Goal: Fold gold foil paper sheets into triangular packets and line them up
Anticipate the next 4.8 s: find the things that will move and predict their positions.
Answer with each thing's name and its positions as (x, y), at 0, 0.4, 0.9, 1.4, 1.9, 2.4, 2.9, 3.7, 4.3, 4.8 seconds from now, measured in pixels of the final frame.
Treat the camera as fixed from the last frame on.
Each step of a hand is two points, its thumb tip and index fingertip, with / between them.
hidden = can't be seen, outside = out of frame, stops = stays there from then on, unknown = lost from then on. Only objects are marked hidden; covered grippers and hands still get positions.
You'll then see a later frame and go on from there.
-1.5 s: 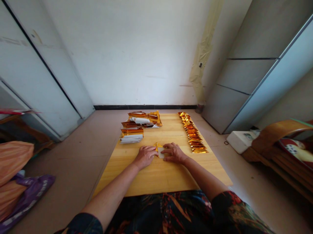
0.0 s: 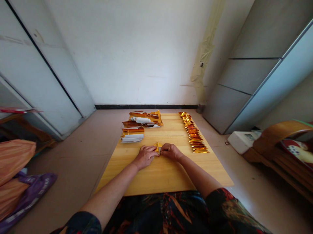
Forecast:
right hand: (160, 153)/(160, 154) (159, 153)/(160, 154) (162, 156)/(160, 157) (161, 153)/(161, 154) (159, 152)/(161, 151) (159, 151)/(161, 151) (161, 151)/(161, 151) (166, 151)/(163, 148) stops

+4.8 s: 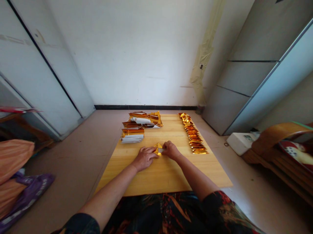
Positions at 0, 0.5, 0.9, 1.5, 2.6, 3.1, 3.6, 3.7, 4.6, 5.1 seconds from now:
gold foil paper packet: (158, 150) (158, 150) (158, 149) (157, 147) (159, 146) (160, 145) stops
left hand: (151, 158)/(158, 157) (157, 158)/(162, 156) (151, 155)/(157, 153) (152, 152)/(157, 152) (154, 148)/(157, 149) (156, 148)/(156, 149) (153, 147)/(157, 146) (154, 147)/(157, 145) (156, 142)/(157, 141) (155, 144)/(157, 141)
right hand: (164, 153)/(163, 149) (164, 154)/(161, 155) (161, 156)/(161, 156) (157, 154)/(157, 155) (163, 148)/(162, 148) (163, 147)/(163, 147) (165, 146)/(165, 147) (165, 146)/(165, 147) (167, 143)/(167, 143) (167, 144)/(168, 144)

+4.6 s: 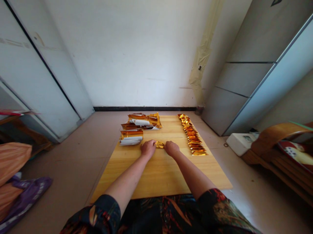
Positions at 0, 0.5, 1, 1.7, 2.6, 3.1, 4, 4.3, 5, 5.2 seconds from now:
left hand: (155, 144)/(156, 143) (154, 145)/(156, 143) (154, 145)/(156, 144) (156, 148)/(158, 149) (154, 149)/(157, 149) (153, 150)/(157, 149) (161, 151)/(162, 148) (162, 151)/(162, 147) (162, 151)/(162, 148) (161, 153)/(162, 148)
right hand: (166, 145)/(167, 145) (166, 146)/(167, 145) (165, 147)/(167, 144) (170, 147)/(167, 146) (164, 145)/(162, 145) (157, 148)/(162, 143) (167, 146)/(165, 145) (167, 144)/(169, 144) (171, 147)/(172, 147) (167, 144)/(166, 141)

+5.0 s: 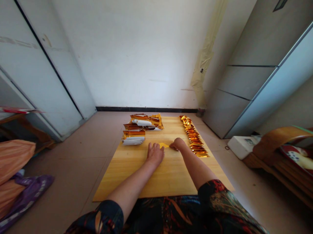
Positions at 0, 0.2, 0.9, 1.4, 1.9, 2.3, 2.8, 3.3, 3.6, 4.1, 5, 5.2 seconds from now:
gold foil paper packet: (163, 146) (163, 147) (161, 149) (161, 153) (160, 153) (160, 152) (157, 151) (157, 153) stops
left hand: (164, 152)/(164, 149) (162, 154)/(164, 149) (160, 157)/(164, 152) (158, 157)/(160, 155) (157, 156)/(159, 154) (157, 152)/(160, 149) (161, 153)/(158, 148) (162, 156)/(158, 147) (161, 157)/(158, 147) (160, 158)/(159, 147) stops
right hand: (172, 148)/(174, 149) (169, 145)/(168, 142) (165, 149)/(164, 148) (165, 155)/(164, 156) (163, 155)/(163, 157) (164, 153)/(164, 156) (162, 153)/(160, 156) (163, 155)/(162, 157) (164, 154)/(162, 157) (165, 153)/(163, 157) (163, 155)/(159, 153) (163, 154)/(160, 154)

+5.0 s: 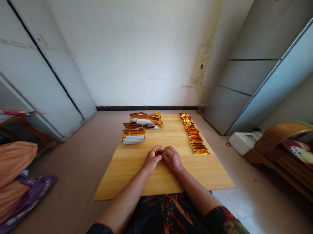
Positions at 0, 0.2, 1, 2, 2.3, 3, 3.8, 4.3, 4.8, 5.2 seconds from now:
gold foil paper packet: (159, 152) (160, 151) (160, 151) (201, 158) (205, 157) (202, 154) (204, 155) stops
left hand: (162, 156)/(162, 146) (160, 155)/(162, 146) (160, 154)/(162, 146) (161, 154)/(161, 147) (161, 154)/(161, 148) (162, 154)/(162, 149) (162, 154)/(162, 149) (162, 154)/(162, 149) (161, 155)/(162, 149) (154, 149)/(157, 146)
right hand: (163, 153)/(160, 151) (164, 152)/(160, 152) (164, 152)/(162, 152) (206, 158)/(203, 160) (211, 157)/(209, 159) (208, 155)/(208, 156) (202, 160)/(204, 161) (202, 158)/(205, 160) (202, 159)/(207, 162) (174, 152)/(176, 155)

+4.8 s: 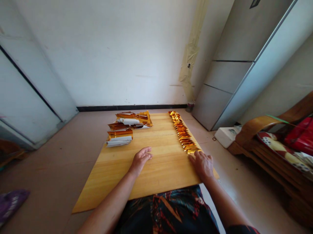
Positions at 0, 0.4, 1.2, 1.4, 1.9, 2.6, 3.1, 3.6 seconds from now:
gold foil sheet with white back: hidden hidden (121, 132) (124, 131) (148, 146) (149, 149) (151, 154) (149, 156)
left hand: (151, 155)/(151, 149) (142, 149)/(146, 146) (125, 135)/(126, 139) (132, 136)/(134, 138) (146, 147)/(145, 148) (145, 150)/(142, 150) (148, 166)/(150, 152) (147, 155)/(145, 143)
right hand: (191, 155)/(195, 158) (163, 151)/(165, 154) (150, 153)/(152, 155) (151, 152)/(151, 153) (154, 148)/(160, 135) (156, 141)/(158, 135) (156, 146)/(154, 141) (153, 145)/(153, 139)

